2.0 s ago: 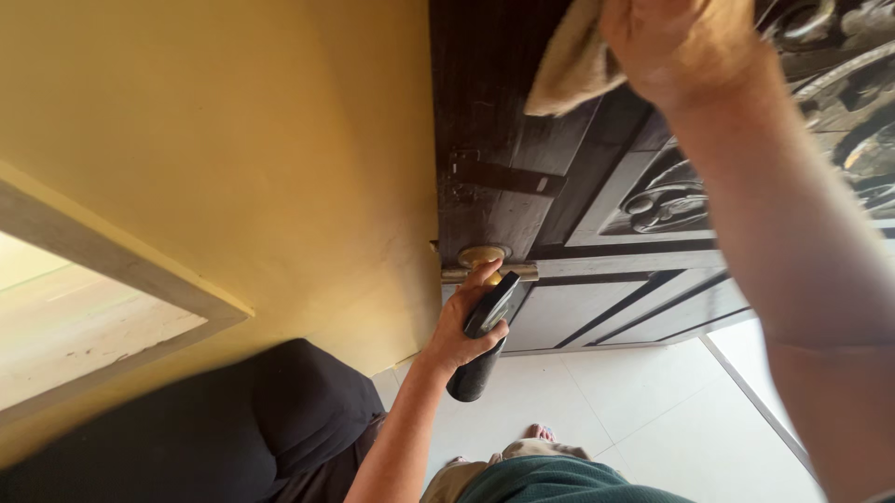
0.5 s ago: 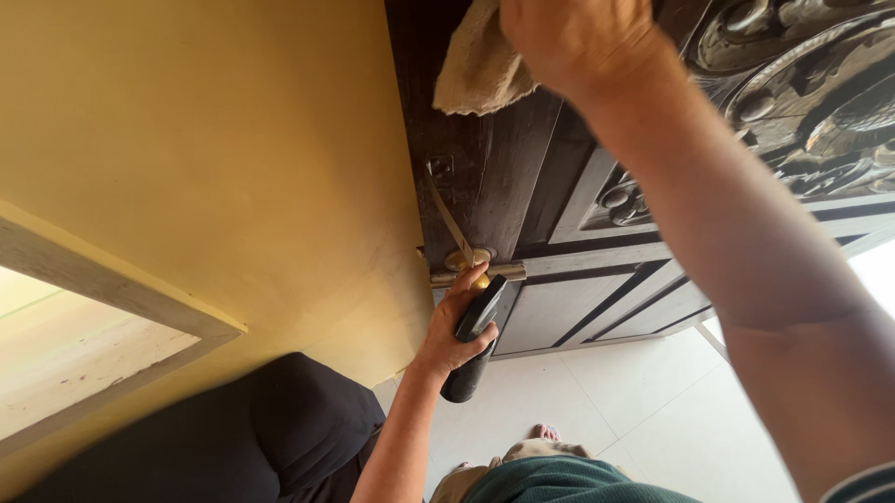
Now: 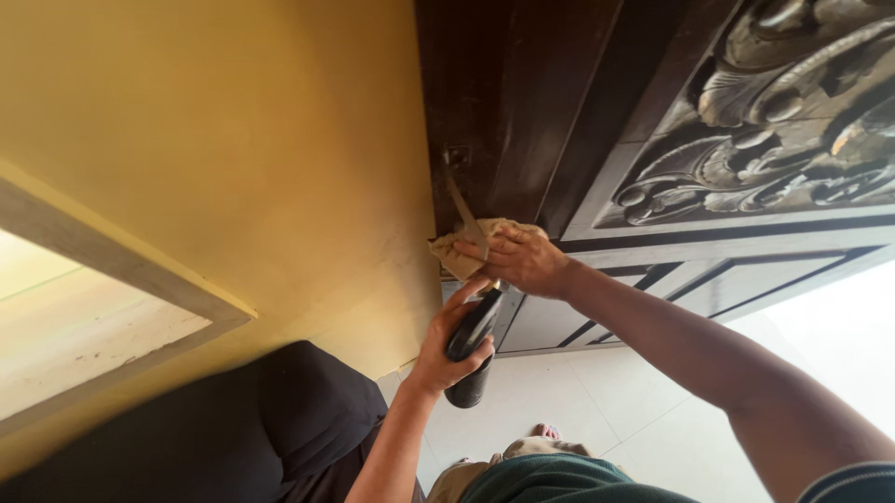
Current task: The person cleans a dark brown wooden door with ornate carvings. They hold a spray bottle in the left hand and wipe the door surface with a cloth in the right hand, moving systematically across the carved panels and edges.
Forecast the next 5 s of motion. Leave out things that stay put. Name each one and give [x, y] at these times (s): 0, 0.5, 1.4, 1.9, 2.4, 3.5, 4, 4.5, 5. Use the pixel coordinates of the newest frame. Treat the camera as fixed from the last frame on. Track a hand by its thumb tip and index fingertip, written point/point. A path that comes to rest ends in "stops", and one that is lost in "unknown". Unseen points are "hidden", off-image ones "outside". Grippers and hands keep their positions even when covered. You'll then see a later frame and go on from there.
black spray bottle: [471, 349] [451, 347] [477, 337] [466, 356] [445, 364] [411, 407] [469, 390] [531, 388] [528, 380]
beige cleaning cloth: [475, 246] [554, 74] [512, 58] [496, 51] hidden [444, 290] [584, 338] [580, 292] [629, 297]
dark metal hasp latch: [464, 210] [516, 171] stops
left hand: [488, 345]/[490, 313] [464, 339]/[471, 305] [491, 337]/[500, 302] [482, 350]/[472, 281] [459, 353]/[461, 325] [424, 407]/[422, 372] [485, 389]/[483, 351] [545, 392]/[551, 359] [543, 383]/[547, 357]
right hand: [490, 272]/[470, 245] [577, 104]/[586, 46] unknown

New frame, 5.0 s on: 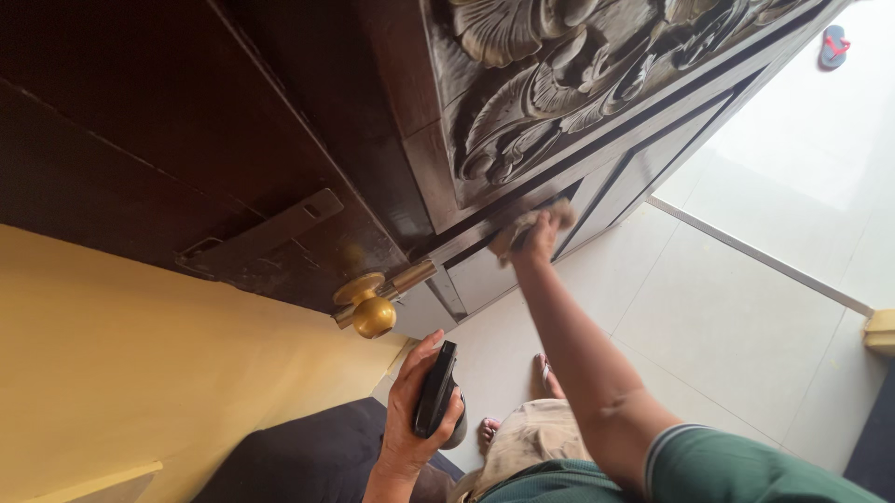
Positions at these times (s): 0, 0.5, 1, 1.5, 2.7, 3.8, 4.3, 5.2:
black spray bottle: [441, 400] [461, 375] [517, 316] [593, 250] [639, 214] [624, 249] [617, 259] [650, 238]
beige cleaning cloth: [531, 231] [496, 263] [530, 239] [618, 180] [642, 186] [664, 178] [597, 215] [590, 220]
left hand: [455, 395]/[449, 365] [474, 367]/[467, 330] [525, 309]/[525, 278] [605, 248]/[603, 219] [653, 211]/[647, 185] [635, 249]/[629, 219] [626, 256]/[622, 233] [662, 234]/[646, 206]
right hand: [544, 213]/[545, 210] [541, 231]/[524, 230] [557, 217]/[542, 210] [617, 173]/[619, 155] [648, 174]/[659, 168] [701, 160]/[686, 166] [635, 191]/[619, 186] [620, 199]/[589, 189]

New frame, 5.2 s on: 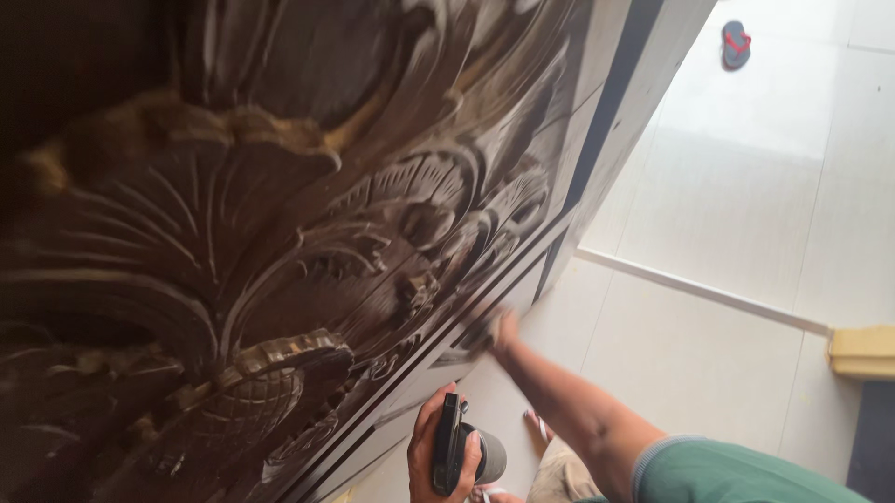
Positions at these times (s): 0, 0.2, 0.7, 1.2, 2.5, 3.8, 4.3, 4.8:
black spray bottle: [460, 447] [449, 441] [453, 441] [448, 449] [393, 449] [353, 442] [399, 477] outside
beige cleaning cloth: [482, 330] [477, 327] [566, 211] [586, 163] [562, 202] [506, 242] [498, 91] [448, 297]
left hand: [472, 438]/[456, 401] [461, 425]/[441, 386] [466, 426]/[452, 388] [464, 438]/[449, 397] [423, 420]/[394, 372] [377, 414]/[358, 393] [417, 454]/[400, 435] [370, 502]/[350, 469]
right hand: [507, 300]/[475, 295] [491, 294]/[471, 284] [574, 199]/[595, 179] [586, 158]/[625, 128] [553, 247]/[529, 221] [512, 279]/[477, 253] [409, 229]/[377, 174] [470, 328]/[448, 325]

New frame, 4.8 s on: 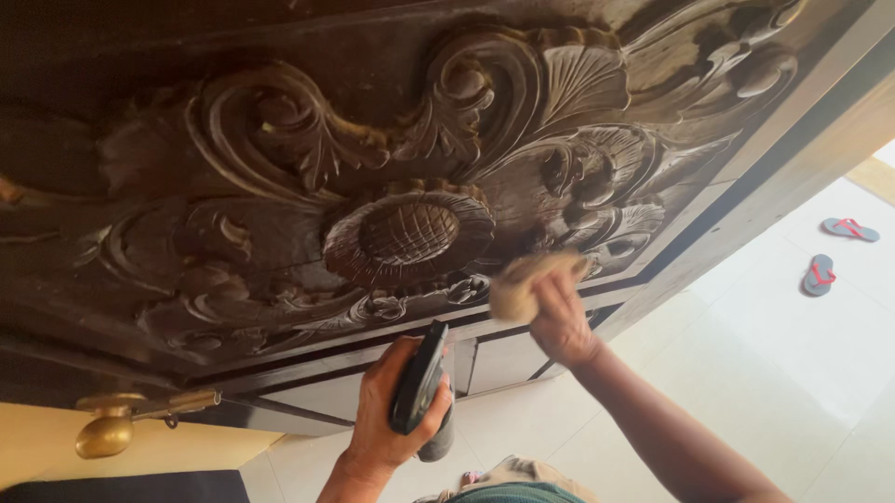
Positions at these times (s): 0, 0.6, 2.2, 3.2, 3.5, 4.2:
black spray bottle: [425, 390] [401, 362] [336, 357] [333, 376] [326, 381] [277, 438]
beige cleaning cloth: [534, 284] [620, 114] [649, 263] [665, 260] [485, 294] [504, 302]
left hand: [444, 382]/[439, 350] [419, 353]/[414, 318] [354, 351]/[352, 315] [348, 369]/[350, 333] [342, 375]/[341, 336] [289, 423]/[281, 388]
right hand: [536, 318]/[523, 305] [543, 170]/[580, 118] [652, 273]/[696, 243] [661, 261]/[691, 255] [475, 310]/[490, 285] [499, 312]/[492, 304]

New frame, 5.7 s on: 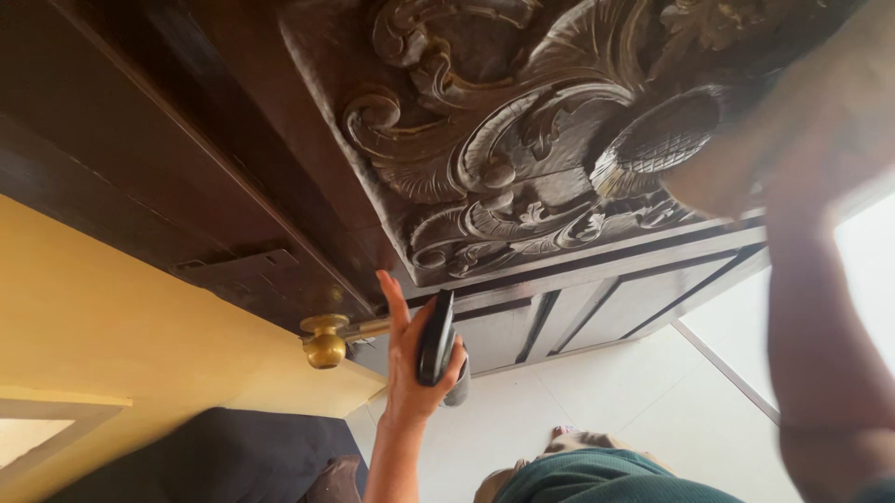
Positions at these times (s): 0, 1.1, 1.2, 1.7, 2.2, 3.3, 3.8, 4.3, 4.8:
black spray bottle: [442, 349] [452, 340] [449, 343] [418, 384] [418, 399] [456, 312] [441, 345] [447, 333] [490, 295]
beige cleaning cloth: [762, 147] [476, 61] [455, 54] [434, 237] [249, 102] hidden hidden hidden [738, 9]
left hand: [454, 337]/[444, 297] [465, 330]/[459, 294] [463, 332]/[457, 296] [432, 372]/[420, 333] [431, 389]/[422, 354] [476, 294]/[465, 248] [457, 331]/[448, 288] [464, 321]/[457, 276] [508, 284]/[504, 239]

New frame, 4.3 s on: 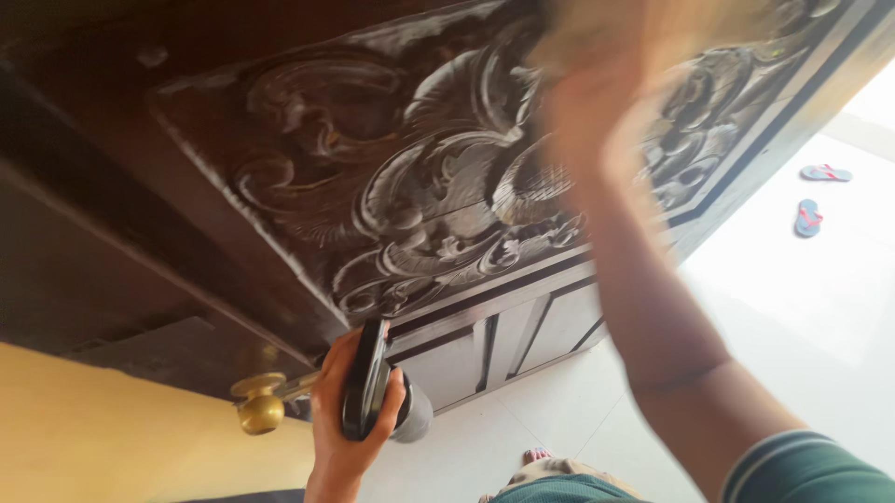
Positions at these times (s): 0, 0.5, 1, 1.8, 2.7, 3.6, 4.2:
black spray bottle: [378, 388] [414, 343] [414, 331] [419, 331] [403, 335] [407, 329] [414, 339]
beige cleaning cloth: hidden [567, 67] [800, 69] [613, 339] [566, 265] [550, 287] [509, 237]
left hand: [394, 372]/[380, 329] [430, 329]/[419, 287] [430, 321]/[418, 279] [435, 320]/[423, 281] [420, 324]/[408, 284] [424, 320]/[413, 283] [427, 326]/[419, 288]

